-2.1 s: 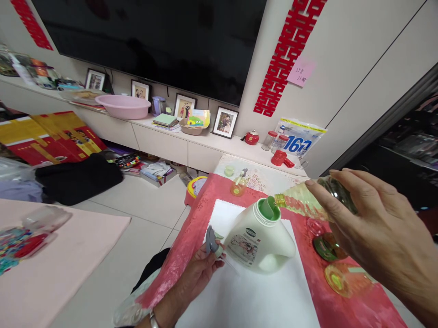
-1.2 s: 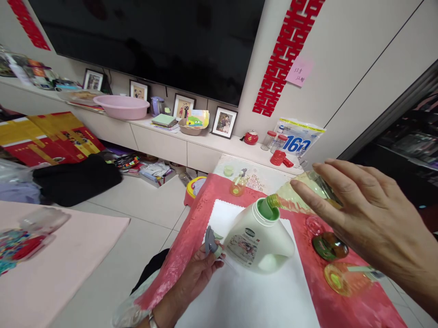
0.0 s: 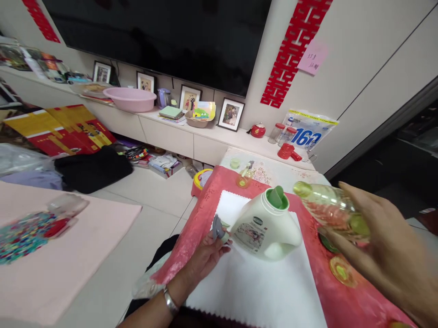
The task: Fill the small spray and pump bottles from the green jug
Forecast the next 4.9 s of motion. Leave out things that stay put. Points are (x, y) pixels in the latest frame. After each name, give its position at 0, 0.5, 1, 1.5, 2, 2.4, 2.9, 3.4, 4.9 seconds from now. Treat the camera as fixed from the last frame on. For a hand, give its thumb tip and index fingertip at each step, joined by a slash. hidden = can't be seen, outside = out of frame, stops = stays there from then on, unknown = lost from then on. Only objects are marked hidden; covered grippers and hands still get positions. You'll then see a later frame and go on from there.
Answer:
yellow ribbed spray bottle: (331, 209) (274, 287) (259, 280) (248, 274) (247, 274) (246, 280) (245, 283) stops
grey trigger spray head: (220, 230) (201, 215) (209, 223) (224, 235) stops
left hand: (225, 238)/(226, 231) (205, 222)/(204, 219) (213, 233)/(212, 228) (229, 254)/(233, 238) (229, 252)/(230, 245) (227, 253)/(231, 238) (228, 252)/(231, 237) (229, 251)/(232, 236) (232, 250)/(231, 237)
right hand: (331, 225)/(336, 188) (273, 299)/(278, 264) (260, 292)/(265, 257) (245, 288)/(255, 254) (243, 288)/(255, 252) (243, 292)/(253, 256) (241, 294)/(253, 259) stops

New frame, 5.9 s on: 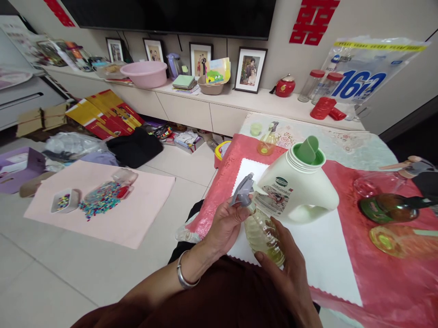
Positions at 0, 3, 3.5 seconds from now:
yellow ribbed spray bottle: (264, 238) (295, 143) (290, 143)
grey trigger spray head: (244, 192) (312, 127) (307, 128)
left hand: (253, 209)/(251, 200) (238, 201)/(244, 193) (238, 200)/(244, 192)
right hand: (261, 248)/(272, 218) (289, 146)/(295, 143) (290, 155)/(293, 154)

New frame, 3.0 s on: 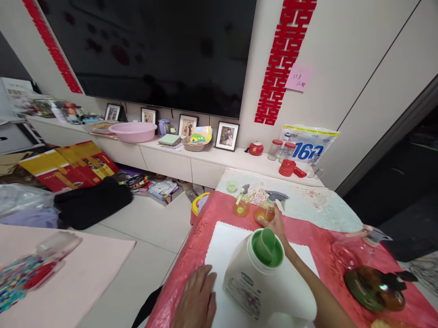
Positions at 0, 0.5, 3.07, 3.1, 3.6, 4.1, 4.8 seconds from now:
yellow ribbed spray bottle: (387, 324) (387, 324) hidden hidden hidden outside (333, 265)
grey trigger spray head: outside outside outside outside (214, 278) (212, 268) (213, 273)
left hand: (208, 292)/(216, 277) (209, 290)/(216, 276) outside outside outside (207, 303)/(210, 281) (206, 303)/(212, 283)
right hand: (263, 207)/(269, 203) (266, 216)/(269, 214) unknown

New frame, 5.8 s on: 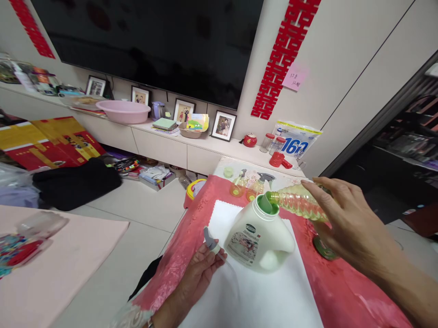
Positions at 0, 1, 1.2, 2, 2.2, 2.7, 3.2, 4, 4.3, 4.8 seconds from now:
yellow ribbed spray bottle: (301, 200) (305, 196) (305, 195) (304, 191) (303, 189) (299, 187) (301, 195) (260, 304) (255, 301) (246, 298)
grey trigger spray head: (211, 241) (211, 242) (211, 242) (211, 243) (211, 243) (211, 243) (211, 242) (185, 227) (197, 235) (218, 250)
left hand: (214, 252)/(216, 241) (214, 253)/(217, 242) (214, 253)/(216, 242) (214, 253)/(217, 243) (214, 252)/(216, 242) (214, 253)/(217, 243) (214, 254)/(216, 243) (193, 233)/(191, 228) (206, 246)/(205, 236) (226, 269)/(229, 251)
right hand: (323, 212)/(305, 185) (323, 204)/(311, 181) (328, 201)/(312, 179) (332, 193)/(306, 175) (330, 192)/(304, 175) (329, 190)/(301, 177) (325, 199)/(307, 180) (260, 324)/(264, 275) (253, 324)/(260, 272) (243, 315)/(253, 269)

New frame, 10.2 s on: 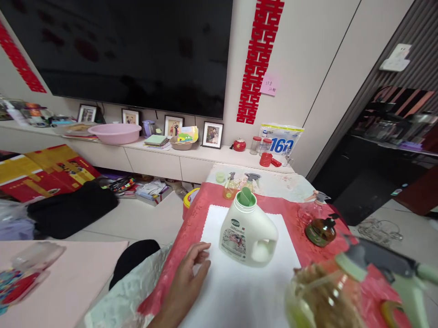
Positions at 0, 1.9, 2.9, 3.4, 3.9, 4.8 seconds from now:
dark green pump bottle: (320, 232) (322, 230) (295, 261) (262, 297) (256, 314) (252, 301)
left hand: (209, 260)/(210, 249) (207, 262)/(212, 253) (205, 264)/(212, 255) (243, 270)/(250, 255) (264, 290)/(269, 274) (256, 290)/(267, 280)

